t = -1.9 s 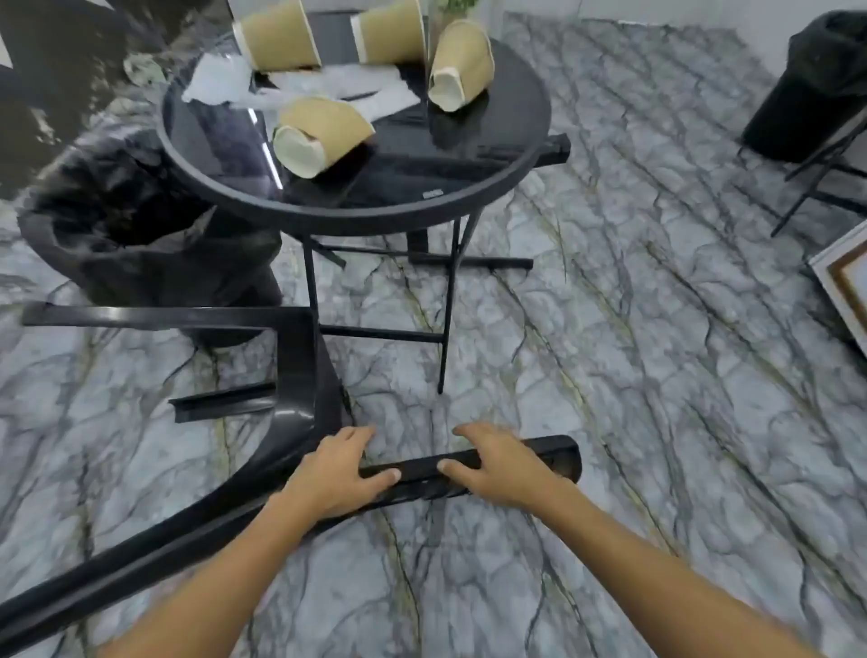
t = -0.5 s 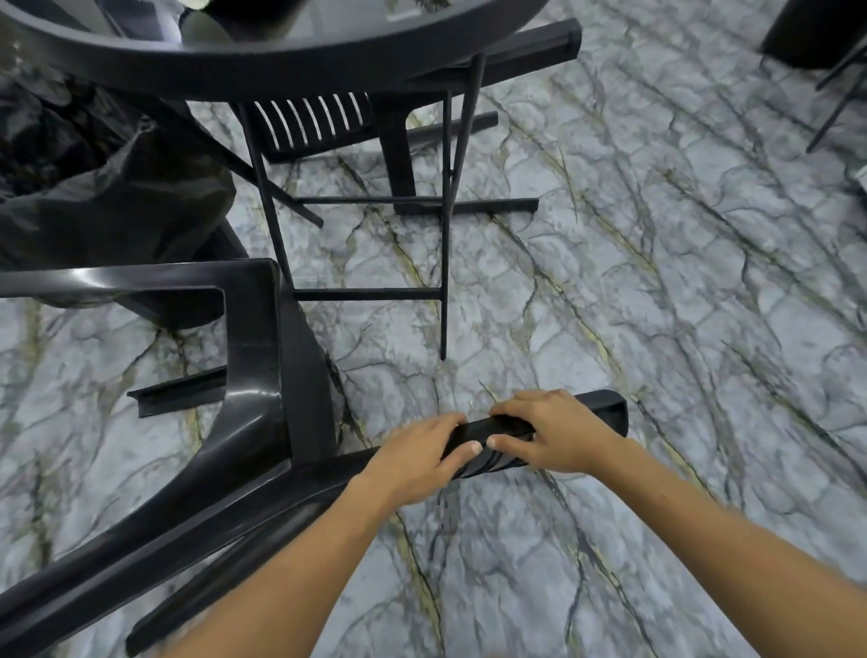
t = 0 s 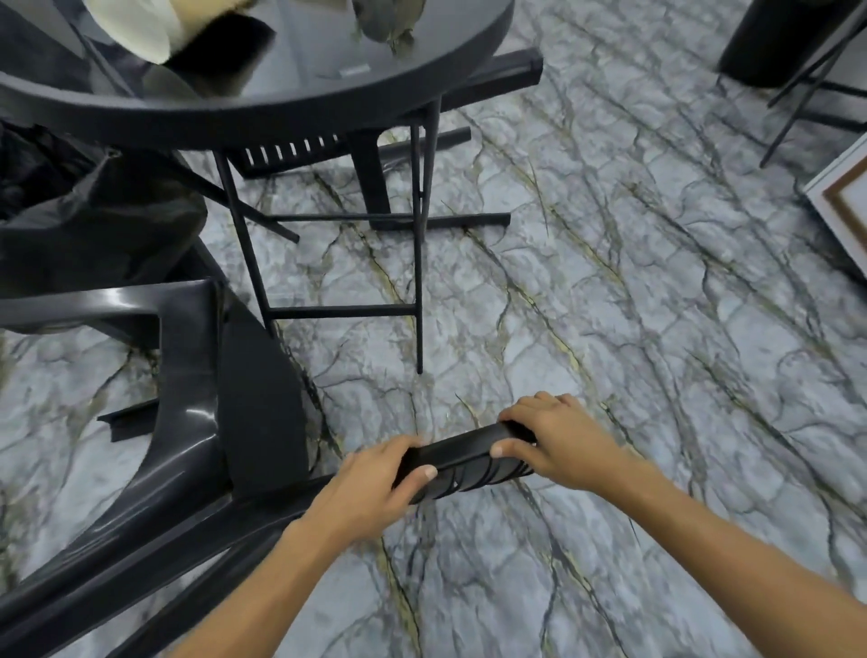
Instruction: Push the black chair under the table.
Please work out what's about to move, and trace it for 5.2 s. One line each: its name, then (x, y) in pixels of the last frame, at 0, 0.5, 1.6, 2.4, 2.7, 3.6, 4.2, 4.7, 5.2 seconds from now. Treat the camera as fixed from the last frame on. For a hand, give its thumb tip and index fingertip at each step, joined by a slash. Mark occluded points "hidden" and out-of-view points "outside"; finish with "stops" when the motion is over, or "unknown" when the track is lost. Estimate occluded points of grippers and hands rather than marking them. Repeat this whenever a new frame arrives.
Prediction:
black plastic chair: (251, 454) (92, 510) hidden hidden hidden hidden hidden hidden hidden
left hand: (431, 463)/(426, 451) (416, 484)/(423, 447) unknown
right hand: (493, 444)/(501, 425) (429, 459)/(452, 410) unknown

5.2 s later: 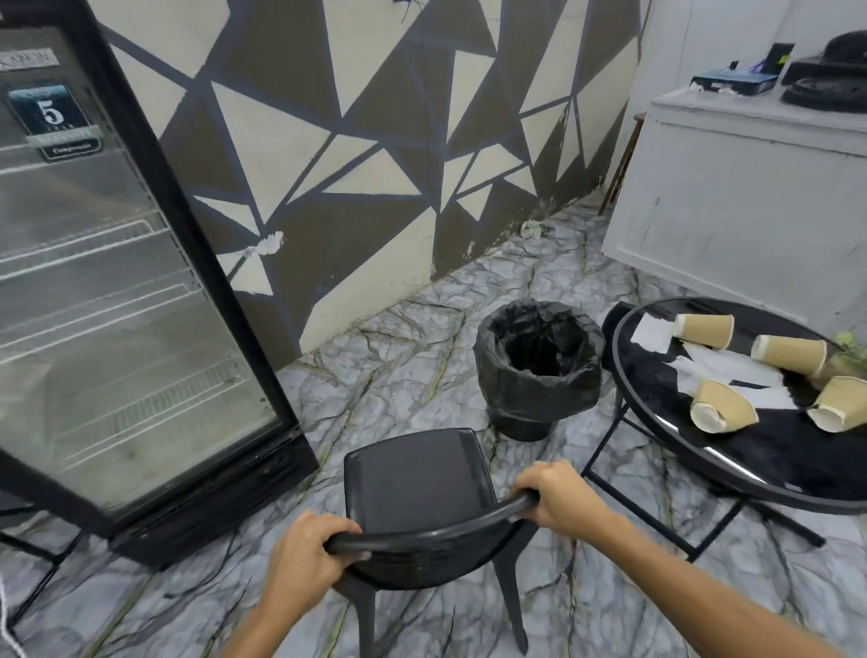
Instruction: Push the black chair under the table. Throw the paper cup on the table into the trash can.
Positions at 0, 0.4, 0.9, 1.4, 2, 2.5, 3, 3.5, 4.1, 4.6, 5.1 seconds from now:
black plastic chair: (423, 518) (459, 517) (594, 527) (697, 531) (683, 522) (675, 565) (642, 519) stops
left hand: (366, 563)/(362, 540) (401, 504)/(395, 478) (531, 484)/(531, 456) (631, 473)/(632, 441) (609, 493)/(604, 466) (593, 542)/(597, 505) (709, 473)/(694, 418) outside outside outside outside
right hand: (509, 513)/(519, 505) (554, 492)/(571, 480) (727, 557)/(756, 554) (824, 602)/(860, 601) (771, 622)/(806, 618) outside/(777, 612) (861, 562)/outside outside outside outside outside

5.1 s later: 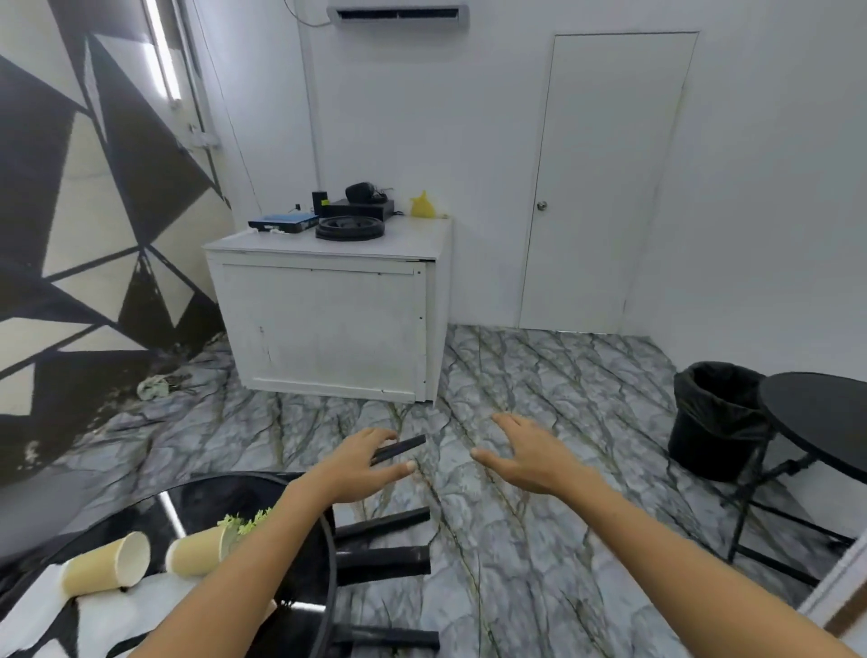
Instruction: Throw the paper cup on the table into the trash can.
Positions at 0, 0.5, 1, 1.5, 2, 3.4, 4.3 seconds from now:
left hand: (414, 464)/(398, 437) (452, 368)/(429, 358) (419, 326)/(398, 324) (393, 299)/(370, 306) (370, 284)/(346, 294) (270, 289)/(247, 305) (254, 372)/(240, 399)
right hand: (474, 450)/(493, 418) (489, 354)/(490, 337) (440, 307)/(437, 295) (405, 286)/(396, 283) (377, 275)/(362, 275) (259, 283)/(233, 289) (239, 362)/(215, 376)

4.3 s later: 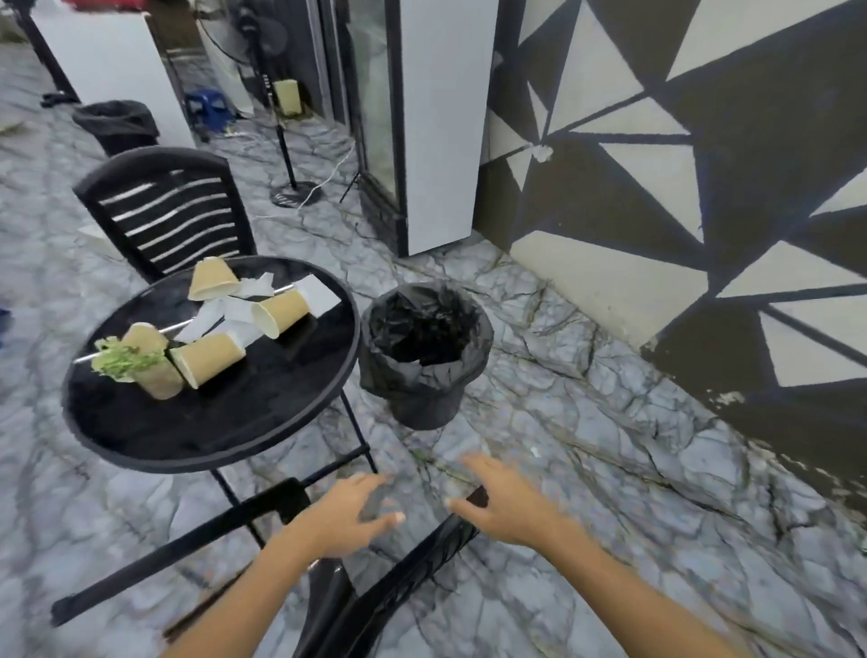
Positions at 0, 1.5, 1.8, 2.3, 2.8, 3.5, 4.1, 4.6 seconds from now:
black plastic chair: (325, 597) (334, 583) (336, 580) (323, 580) (286, 591) (203, 622) outside outside
left hand: (405, 513)/(391, 477) (438, 550)/(429, 545) (439, 547)/(428, 538) (412, 557)/(405, 544) (406, 536)/(405, 523) (312, 592)/(307, 557) outside outside
right hand: (448, 496)/(458, 452) (439, 537)/(443, 527) (443, 536)/(448, 525) (448, 518)/(462, 502) (408, 518)/(419, 495) (323, 555)/(363, 531) outside outside

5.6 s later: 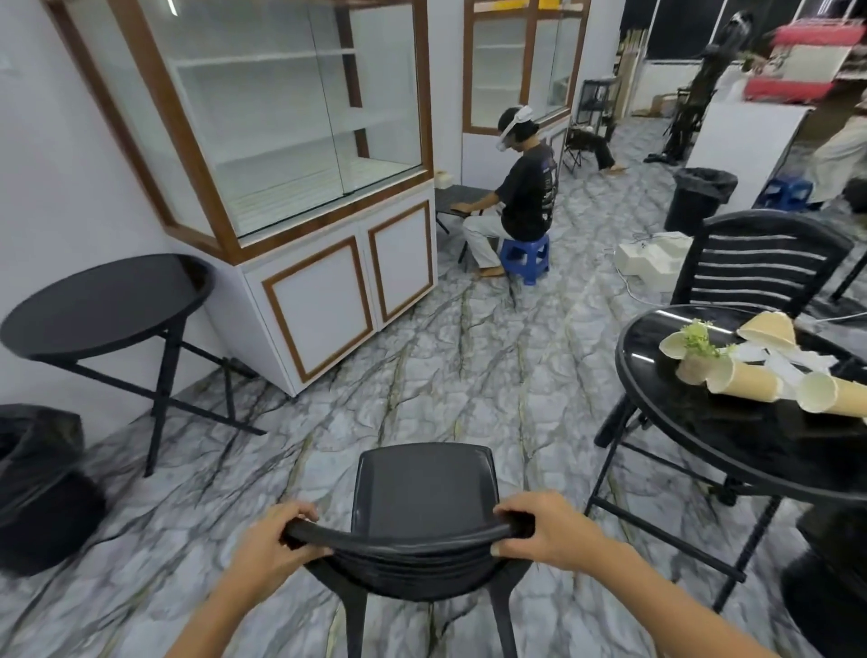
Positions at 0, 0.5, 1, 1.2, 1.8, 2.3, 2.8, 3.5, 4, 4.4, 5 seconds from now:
black plastic chair: (423, 529) (426, 532) (426, 533) (425, 523) (470, 506) (549, 503) (640, 538) (679, 554) (667, 570) (658, 597) (660, 608)
left hand: (330, 551)/(321, 523) (354, 553)/(343, 533) (344, 548)/(336, 532) (341, 533)/(339, 514) (398, 424)/(396, 410) (499, 398)/(487, 384) (627, 433)/(620, 414) (721, 479)/(703, 460) (693, 534)/(665, 500) (669, 592)/(651, 544) (661, 613)/(639, 579)
right hand: (491, 547)/(489, 514) (493, 562)/(490, 522) (504, 536)/(502, 529) (507, 522)/(504, 518) (560, 450)/(573, 442) (694, 476)/(704, 467) outside outside outside outside outside

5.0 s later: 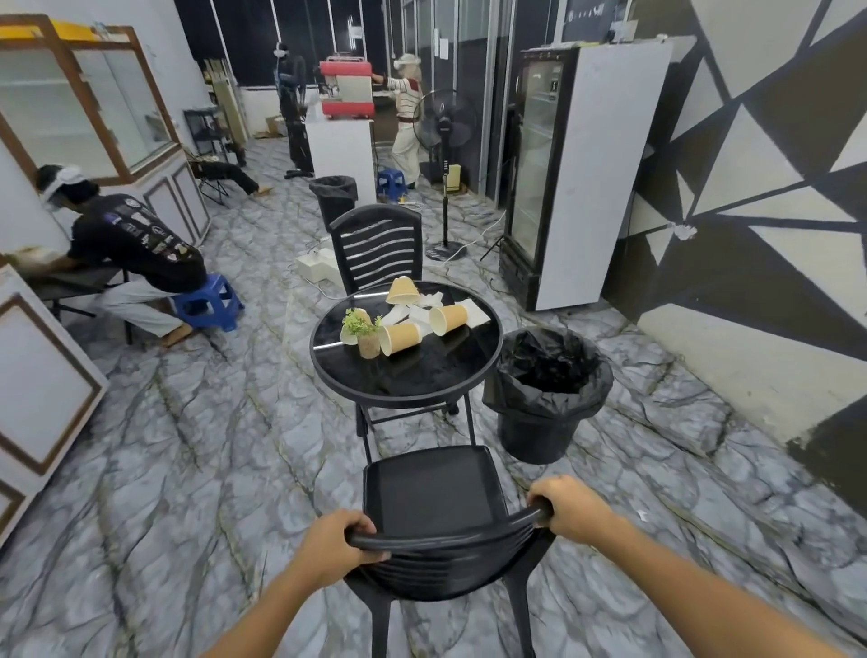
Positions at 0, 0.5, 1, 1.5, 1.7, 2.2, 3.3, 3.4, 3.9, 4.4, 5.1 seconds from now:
black plastic chair: (440, 526) (421, 482) (421, 482) (421, 482) (421, 482) (421, 482) (421, 482) (421, 482) hidden hidden hidden
brown paper cup: (400, 336) (400, 336) (400, 336) (400, 336) (400, 336) (400, 336) (400, 336) (400, 336) (393, 333) (422, 327) (523, 297)
brown paper cup: (448, 319) (448, 319) (448, 319) (448, 319) (448, 319) (448, 319) (448, 319) (448, 319) (445, 320) (449, 315) (537, 302)
left hand: (391, 559)/(372, 547) (403, 467)/(392, 455) (515, 370)/(474, 349) (582, 316)/(529, 306) (570, 300)/(523, 293) (521, 280)/(485, 279) (452, 298)/(422, 296) (446, 305)/(417, 299) (418, 347)/(409, 320) (440, 329)/(425, 312) (540, 297)/(520, 286)
right hand: (547, 515)/(539, 511) (532, 493)/(529, 459) (600, 368)/(592, 339) (637, 308)/(620, 296) (616, 293)/(602, 276) (555, 266)/(539, 255) (462, 294)/(445, 284) (460, 300)/(441, 289) (456, 324)/(434, 304) (461, 317)/(440, 297) (547, 302)/(530, 286)

